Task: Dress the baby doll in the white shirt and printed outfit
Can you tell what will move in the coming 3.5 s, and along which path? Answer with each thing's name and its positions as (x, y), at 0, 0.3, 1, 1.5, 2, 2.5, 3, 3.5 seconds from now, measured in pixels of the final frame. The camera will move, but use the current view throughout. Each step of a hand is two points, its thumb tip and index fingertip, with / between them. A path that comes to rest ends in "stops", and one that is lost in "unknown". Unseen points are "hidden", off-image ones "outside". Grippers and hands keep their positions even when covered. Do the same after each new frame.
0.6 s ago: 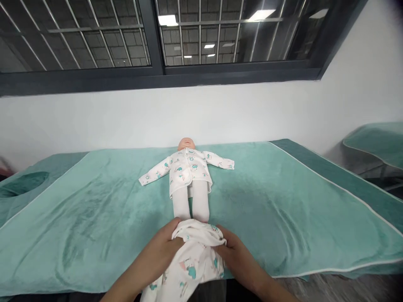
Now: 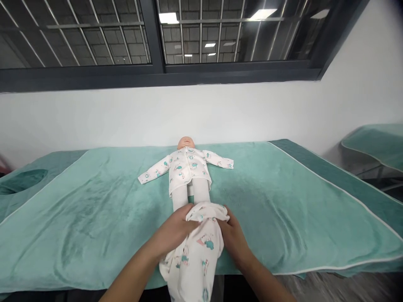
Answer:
printed white baby pants: (196, 250) (196, 235) (194, 225) (194, 217) (190, 208) (185, 214) stops
left hand: (202, 221)/(206, 213) (204, 199)/(206, 199) (199, 187)/(198, 190) (198, 179)/(197, 182) unknown
right hand: (212, 215)/(211, 213) (209, 197)/(208, 192) (218, 193)/(207, 193) (210, 175)/(206, 177) (217, 181)/(207, 182) (186, 186)/(184, 179) (182, 205)/(186, 203) (187, 188)/(183, 180)

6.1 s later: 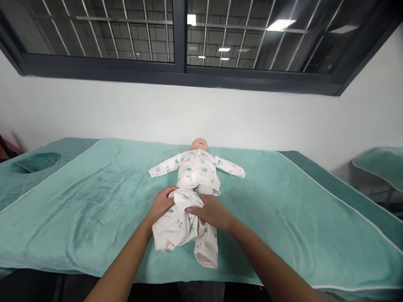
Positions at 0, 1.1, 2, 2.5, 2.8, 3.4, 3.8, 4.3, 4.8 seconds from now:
printed white baby pants: (188, 223) (185, 230) (192, 221) (192, 221) (191, 219) (190, 224) (190, 226) (190, 226) (194, 211)
printed white baby shirt: (198, 169) (198, 169) (197, 166) (219, 173) (222, 168) stops
left hand: (182, 201)/(183, 196) (174, 206)/(173, 207) (190, 186)/(187, 173) (155, 179)/(154, 176) (178, 192)/(179, 190) (174, 201)/(182, 199) (180, 203)/(181, 203) (177, 198)/(175, 201) (182, 169)/(179, 171)
right hand: (190, 210)/(192, 212) (191, 226)/(197, 213) (203, 186)/(204, 181) (241, 184)/(243, 187) (208, 202)/(210, 204) (207, 205)/(209, 209) (207, 212)/(210, 212) (209, 213)/(212, 213) (213, 172)/(215, 176)

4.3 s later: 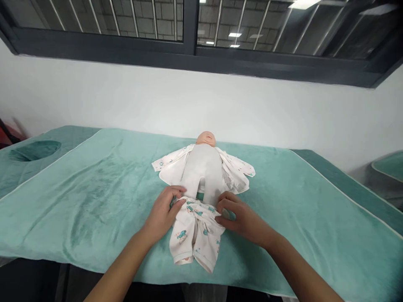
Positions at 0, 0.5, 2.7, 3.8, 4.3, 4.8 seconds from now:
printed white baby pants: (196, 230) (200, 212) (204, 194) (207, 193) (206, 195) (208, 196)
baby doll: (204, 165) (204, 165) (209, 139) stops
left hand: (183, 198)/(180, 201) (187, 165)/(184, 167) (188, 167)/(191, 161) (189, 159)/(192, 161) (192, 163)/(192, 164) (194, 162)/(192, 163)
right hand: (218, 216)/(221, 216) (222, 170)/(224, 174) (219, 194)/(212, 183) (226, 170)/(227, 173) (225, 169)/(228, 172) (227, 165)/(228, 164)

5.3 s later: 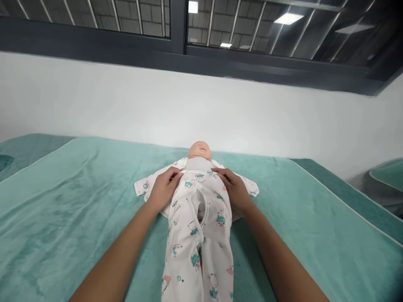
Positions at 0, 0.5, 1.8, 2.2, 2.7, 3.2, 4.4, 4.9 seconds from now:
printed white baby pants: (199, 233) (199, 226) (203, 226) (202, 226) (197, 226) (197, 225) (197, 218) (199, 215)
left hand: (182, 173)/(182, 178) (182, 177)/(180, 187) (184, 187)/(175, 187) (185, 185)/(179, 183) (178, 179)/(180, 176) (178, 166)/(177, 170) (177, 166)/(176, 164) (177, 179)/(179, 181)
right hand: (219, 174)/(215, 177) (218, 174)/(222, 182) (219, 184)/(224, 181) (220, 187)/(223, 181) (222, 180)/(219, 180) (220, 168)/(218, 176) (212, 161)/(212, 164) (219, 178)/(216, 178)

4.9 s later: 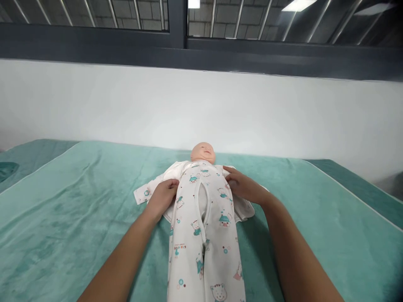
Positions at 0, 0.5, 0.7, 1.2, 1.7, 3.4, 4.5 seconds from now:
printed white baby pants: (204, 230) (207, 230) (211, 231) (206, 231) (199, 232) (198, 242) (208, 239)
left hand: (179, 188)/(182, 190) (189, 195)/(194, 191) (191, 197)/(197, 191) (193, 191)/(196, 182) unknown
right hand: (226, 186)/(223, 186) (227, 187)/(216, 181) (227, 186)/(215, 176) (224, 185)/(214, 180) (225, 185)/(224, 186) (222, 232)/(216, 235) (214, 233)/(208, 216)

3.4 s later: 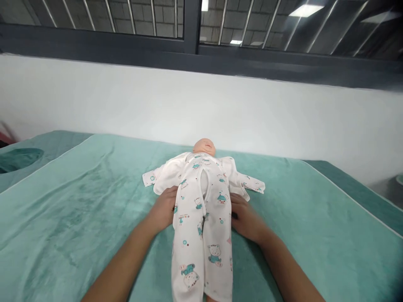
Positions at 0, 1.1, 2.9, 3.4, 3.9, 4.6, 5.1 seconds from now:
printed white baby pants: (203, 221) (211, 219) hidden (212, 234) stops
right hand: (224, 212)/(219, 215) (217, 212)/(212, 198) unknown

